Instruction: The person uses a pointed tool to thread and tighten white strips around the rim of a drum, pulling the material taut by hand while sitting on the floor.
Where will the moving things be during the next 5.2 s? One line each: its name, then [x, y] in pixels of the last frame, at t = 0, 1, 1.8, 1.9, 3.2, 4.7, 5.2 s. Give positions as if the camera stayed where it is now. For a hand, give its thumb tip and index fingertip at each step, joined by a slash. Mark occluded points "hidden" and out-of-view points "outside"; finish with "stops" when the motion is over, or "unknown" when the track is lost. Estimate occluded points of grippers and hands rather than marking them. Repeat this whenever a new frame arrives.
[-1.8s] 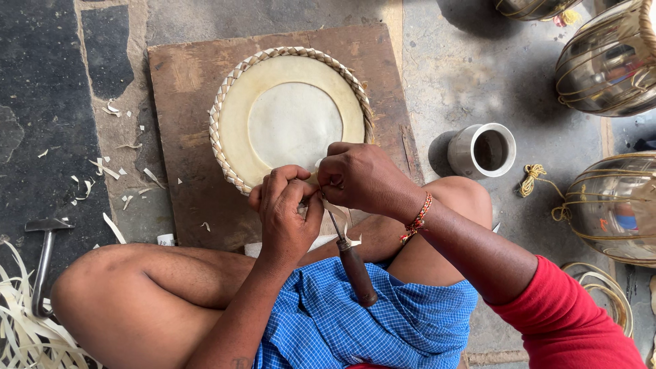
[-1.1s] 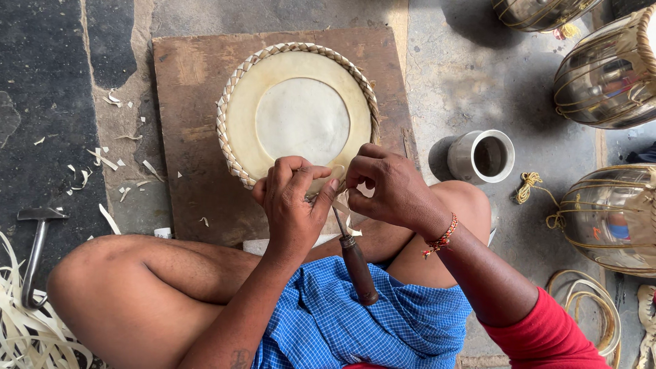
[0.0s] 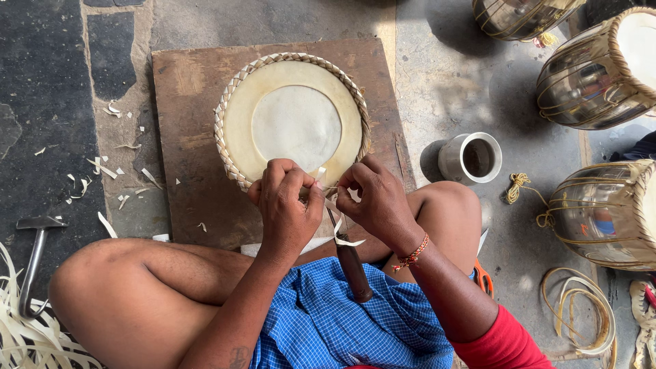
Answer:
steel drum with braided hide rim: [292, 127] [287, 125] [301, 117] [296, 114] [287, 107] [287, 157] [289, 151]
awl with wooden handle: [351, 262] [352, 256] [345, 275] [345, 275] [345, 275] [320, 157] [315, 152]
white hide lacing strip: [336, 220] [315, 220] [324, 209] [320, 204] [313, 195] [288, 48] [287, 80]
left hand: [318, 187]/[312, 186] [304, 200]/[308, 189] [301, 200]/[307, 183] [304, 200]/[306, 181] [285, 174]/[293, 170] [308, 104]/[284, 93] [301, 97]/[284, 92]
right hand: [341, 193]/[348, 189] [347, 264]/[341, 241] [344, 215]/[334, 219] [332, 196]/[320, 210] [353, 232]/[353, 230] [324, 169]/[327, 132] [318, 162]/[329, 130]

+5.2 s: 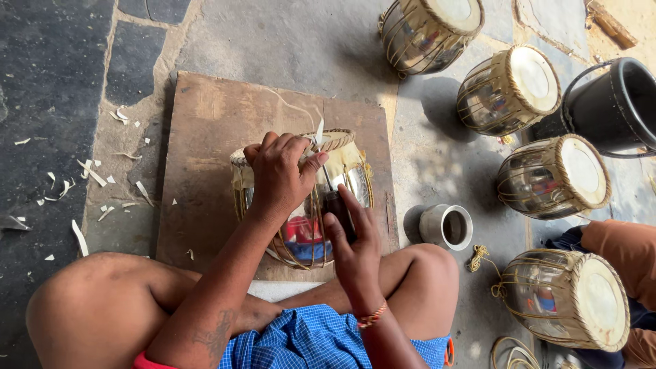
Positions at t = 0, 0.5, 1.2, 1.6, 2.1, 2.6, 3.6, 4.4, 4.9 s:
steel drum with braided hide rim: [303, 200] [296, 206] [314, 246] [313, 248] [322, 255] [318, 246] stops
awl with wooden handle: [339, 210] [336, 254] [335, 350] stops
white hide lacing strip: [316, 135] [334, 183] [340, 316] [351, 314] [335, 309] [330, 306] [340, 308] stops
left hand: [326, 153]/[309, 144] [331, 207]/[325, 197] [334, 305]/[335, 308] [333, 304]/[327, 303] [353, 338]/[349, 317] [341, 321]/[337, 309] [335, 320]/[332, 318] [338, 318]/[334, 317] [342, 320]/[336, 310]
right hand: [332, 216]/[345, 187] [323, 267]/[346, 229] [345, 333]/[334, 327] [367, 329]/[347, 309] [347, 337]/[335, 302] [348, 329]/[334, 303] [356, 319]/[352, 303] [345, 317]/[348, 301] [349, 318]/[355, 311]

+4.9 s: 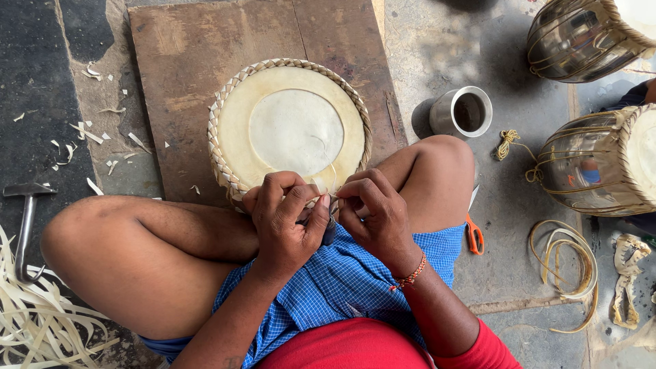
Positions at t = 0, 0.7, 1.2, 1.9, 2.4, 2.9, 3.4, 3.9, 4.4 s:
steel drum with braided hide rim: [290, 134] [294, 121] [292, 99] [304, 103] [290, 93] [291, 109] [282, 110] [279, 95] [275, 92]
awl with wooden handle: [330, 228] [330, 228] [325, 158] [344, 237] [350, 236] [350, 236] [369, 175] [358, 160] [330, 159]
white hide lacing strip: [326, 191] [331, 177] [303, 60] [315, 113] [311, 125] [316, 153] [307, 138] [290, 105] [285, 98]
left hand: [329, 200]/[321, 192] [330, 187]/[331, 178] [310, 89]/[307, 67] [322, 118]/[311, 102] [310, 118]/[311, 98] [315, 120]/[304, 95] [312, 107]/[288, 89] [318, 104]/[284, 86] [307, 90]/[279, 84]
right hand: [340, 201]/[343, 192] [354, 181]/[355, 179] [310, 174]/[314, 126] [339, 252]/[329, 241] [318, 151]/[332, 147] [329, 198]/[340, 190] [376, 188]/[372, 152] [355, 168]/[354, 127] [327, 165]/[331, 131]

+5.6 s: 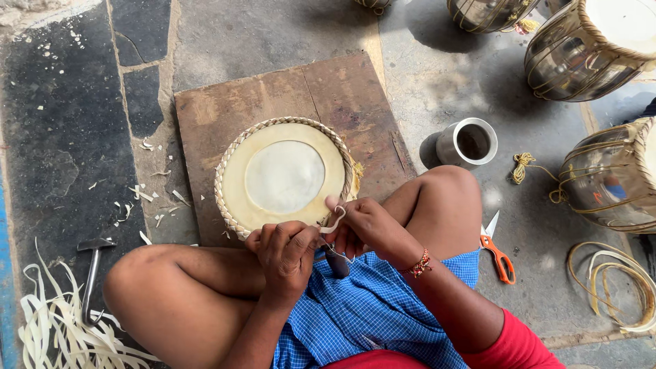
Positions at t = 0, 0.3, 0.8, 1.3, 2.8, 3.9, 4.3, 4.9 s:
steel drum with braided hide rim: [285, 179] [284, 180] [280, 187] [274, 183] [278, 182] [281, 165] [281, 145] [283, 163]
awl with wooden handle: [336, 261] [336, 261] [336, 261] [336, 261] [336, 261] [336, 261] [323, 190] [354, 257]
white hide lacing strip: [334, 220] [323, 240] [325, 241] [321, 244] [333, 247] [321, 208] [287, 132] [315, 195]
left hand: [317, 234]/[318, 229] [319, 236]/[315, 229] [308, 235]/[313, 220] [300, 245]/[313, 238] [321, 234]/[314, 233] [319, 212]/[320, 204] [283, 115]/[281, 108] [316, 201]/[312, 179]
right hand: [334, 204]/[331, 239] [332, 251]/[327, 254] [333, 248]/[329, 248] [329, 249]/[333, 244] [330, 235]/[327, 223] [336, 230]/[347, 217] [327, 256]/[321, 223] [360, 214]/[358, 209]

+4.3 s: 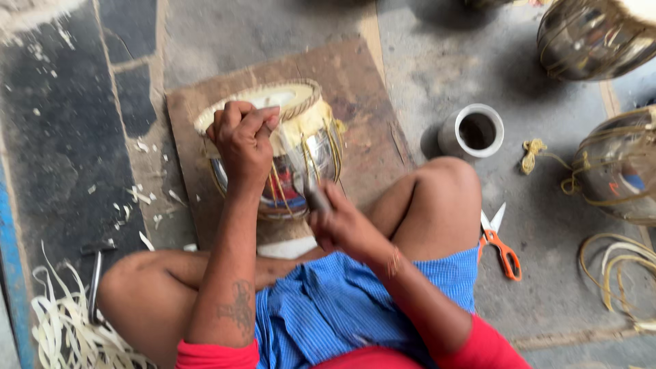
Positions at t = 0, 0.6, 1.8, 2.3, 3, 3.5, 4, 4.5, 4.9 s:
steel drum with braided hide rim: [274, 147] [274, 168] [278, 180] [283, 165] [281, 156] [276, 163] [272, 154] [261, 143] [271, 139]
awl with wooden handle: [316, 193] [343, 262] [343, 262] [361, 264] [491, 153] [388, 129] [243, 135] [224, 99] [234, 132]
white hide lacing strip: [281, 133] [308, 197] [307, 199] [285, 161] [298, 227] stops
left hand: [275, 117]/[274, 110] [307, 205]/[303, 182] [291, 194]/[295, 179] [291, 160]/[282, 152] [287, 208]/[287, 203] [271, 206]/[268, 190] [272, 199]/[267, 179] [234, 145]/[234, 134] [233, 154]/[233, 146]
right hand: [318, 260]/[313, 227] [353, 218]/[351, 212] [318, 215]/[322, 212] [367, 286]/[363, 255] [484, 159]/[502, 135] [440, 96]/[438, 81] [279, 107]/[280, 103] [227, 27]/[221, 43] [210, 78]/[206, 90]

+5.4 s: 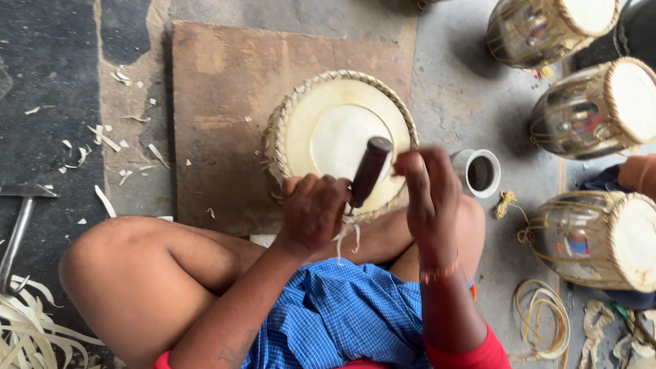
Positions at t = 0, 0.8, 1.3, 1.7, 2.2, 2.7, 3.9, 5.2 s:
steel drum with braided hide rim: [340, 147] [337, 161] stops
white hide lacing strip: [346, 234] [325, 251] [322, 252] [325, 255] [328, 257] stops
left hand: [349, 193]/[349, 181] [331, 249]/[319, 229] [325, 262]/[321, 265] [334, 267]/[330, 260] [332, 265]/[332, 259] [332, 259]/[333, 256] [325, 249]/[324, 244] [326, 253]/[327, 246]
right hand: [407, 158]/[400, 165] [321, 269]/[313, 274] [337, 274]/[330, 274] [335, 279]/[338, 269] [341, 267]/[345, 260] [349, 266]/[353, 259] [355, 264]/[353, 251] [368, 248]/[374, 247]

